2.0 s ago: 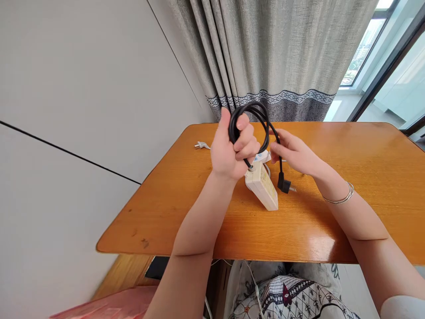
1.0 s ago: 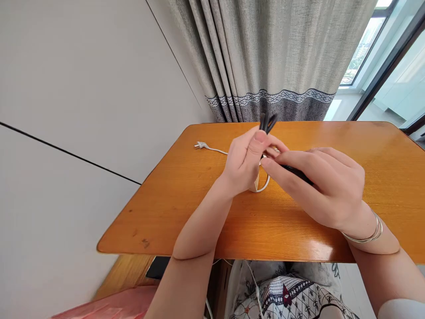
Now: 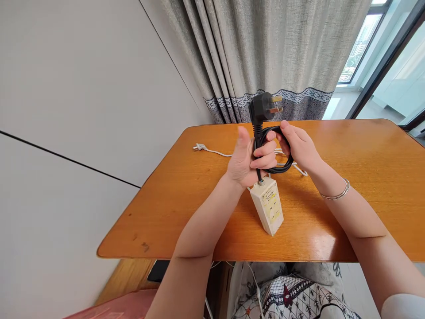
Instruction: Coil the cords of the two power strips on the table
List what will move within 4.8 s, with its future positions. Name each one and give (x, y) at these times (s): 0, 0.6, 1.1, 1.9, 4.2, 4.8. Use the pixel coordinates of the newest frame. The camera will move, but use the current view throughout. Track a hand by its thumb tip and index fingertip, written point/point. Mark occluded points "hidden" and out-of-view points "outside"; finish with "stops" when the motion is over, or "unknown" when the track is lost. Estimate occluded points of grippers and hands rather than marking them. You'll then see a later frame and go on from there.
cream power strip with black cord: (268, 206) (241, 187) (269, 148) (279, 138) hidden (361, 138)
left hand: (245, 106)/(266, 138) (159, 79)/(203, 122) (207, 93)/(224, 128) (259, 122)/(272, 140) (283, 162)/(284, 163) (282, 163)/(283, 166)
right hand: (283, 115)/(274, 141) (251, 210)/(240, 194) (291, 146)/(284, 135) (273, 132)/(270, 127) unknown

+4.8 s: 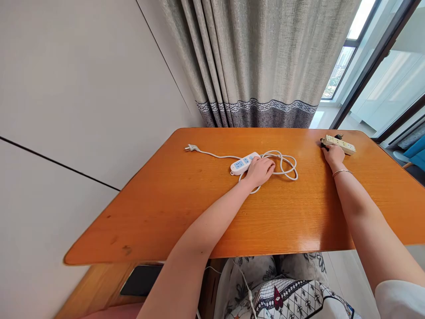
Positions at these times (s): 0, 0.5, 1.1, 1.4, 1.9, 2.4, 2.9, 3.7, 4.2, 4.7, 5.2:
white power strip with blue sockets and white cord: (244, 164) (244, 164) (241, 166) (234, 166) (231, 164) (200, 156) (183, 157) (222, 152) (272, 179) (300, 194) (292, 182)
left hand: (272, 165)/(274, 168) (273, 166)/(273, 170) (262, 161)/(266, 156) (251, 163)/(253, 154) (245, 162)/(245, 151) unknown
right hand: (322, 149)/(324, 148) (325, 146)/(326, 148) (298, 156)/(293, 161) (277, 185)/(279, 177) (291, 177)/(292, 177) (337, 143)/(330, 156) (317, 165)/(316, 162) (254, 161)/(252, 154) (325, 106)/(324, 107) (315, 120)/(305, 124) (324, 134)/(318, 120)

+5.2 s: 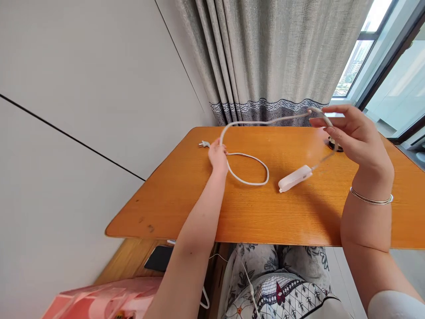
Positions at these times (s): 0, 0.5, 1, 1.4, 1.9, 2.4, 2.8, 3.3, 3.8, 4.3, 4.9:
white power strip with blue sockets and white cord: (295, 178) (295, 177) (310, 169) (301, 165) (252, 145) (233, 135) (228, 142) (247, 146) (269, 177) (269, 179) (272, 187)
left hand: (224, 146)/(223, 141) (252, 165)/(255, 161) (286, 191)/(289, 192) (294, 155)/(293, 156) (216, 102)/(223, 110) (185, 112)/(193, 112) (192, 102)/(201, 109) (248, 118)/(249, 127) (286, 147)/(282, 158) (282, 136)/(275, 152) (276, 137)/(280, 146)
right hand: (324, 130)/(318, 117) (338, 113)/(335, 112) (329, 119)/(336, 110) (340, 101)/(335, 91) (275, 142)/(275, 132) (265, 161)/(261, 155) (282, 144)/(276, 140) (264, 159)/(259, 157) (294, 130)/(285, 138) (296, 123)/(286, 129) (288, 129)/(277, 131)

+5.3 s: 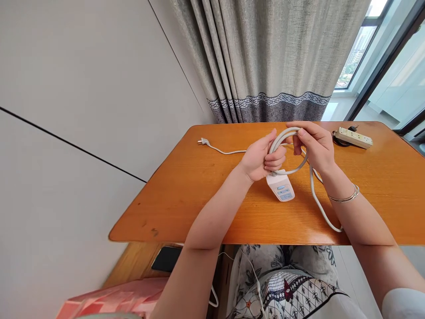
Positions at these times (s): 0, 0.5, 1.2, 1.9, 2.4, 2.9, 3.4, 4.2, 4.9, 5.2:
white power strip with blue sockets and white cord: (281, 186) (280, 182) (260, 158) (269, 164) (267, 158) (253, 145) (268, 148) (275, 184) (272, 169) (265, 161)
left hand: (278, 129)/(285, 144) (277, 125)/(277, 142) (204, 100)/(212, 114) (221, 108)/(232, 120) (235, 109)/(253, 126) (215, 113)/(239, 126) (263, 122)/(265, 132) (264, 125)/(264, 141) (220, 109)/(231, 124) (212, 105)/(232, 125)
right hand: (297, 127)/(283, 129) (298, 128)/(285, 127) (281, 143)/(278, 126) (278, 150)/(272, 138) (280, 161)/(272, 144) (267, 176)/(266, 155) (276, 170)/(266, 157) (298, 125)/(281, 130) (275, 148)/(270, 131) (276, 160)/(271, 139)

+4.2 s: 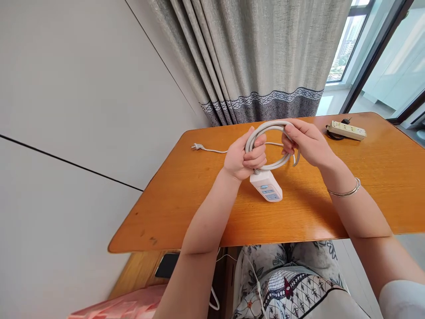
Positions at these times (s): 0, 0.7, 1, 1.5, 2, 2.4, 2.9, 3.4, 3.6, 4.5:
white power strip with blue sockets and white cord: (266, 185) (265, 169) (257, 162) (246, 154) (235, 156) (254, 172) (258, 186) (257, 189) (260, 186) (245, 154)
left hand: (252, 126)/(253, 142) (205, 113)/(217, 128) (195, 110)/(217, 129) (169, 121)/(210, 134) (171, 105)/(212, 126) (262, 121)/(263, 147) (257, 121)/(261, 150) (269, 126)/(266, 159) (254, 117)/(260, 150) (139, 112)/(188, 129)
right hand: (283, 124)/(269, 130) (267, 148)/(261, 130) (269, 159)/(263, 139) (255, 177)/(252, 149) (254, 167)/(245, 156) (266, 153)/(260, 127) (273, 145)/(275, 147) (282, 126)/(290, 157) (287, 117)/(284, 152) (262, 157)/(255, 135)

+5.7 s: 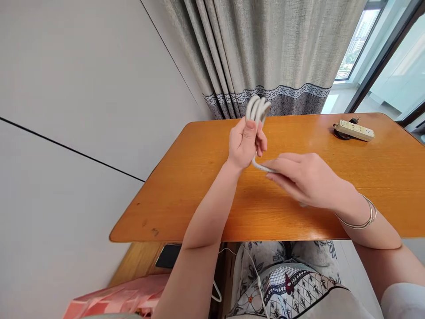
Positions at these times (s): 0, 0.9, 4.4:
white power strip with blue sockets and white cord: (256, 142) (273, 183) (287, 131)
left hand: (247, 114)/(260, 132) (228, 107)/(252, 129) (261, 117)/(269, 131)
right hand: (268, 175)/(263, 172) (304, 112)/(277, 126) (284, 124)/(283, 134)

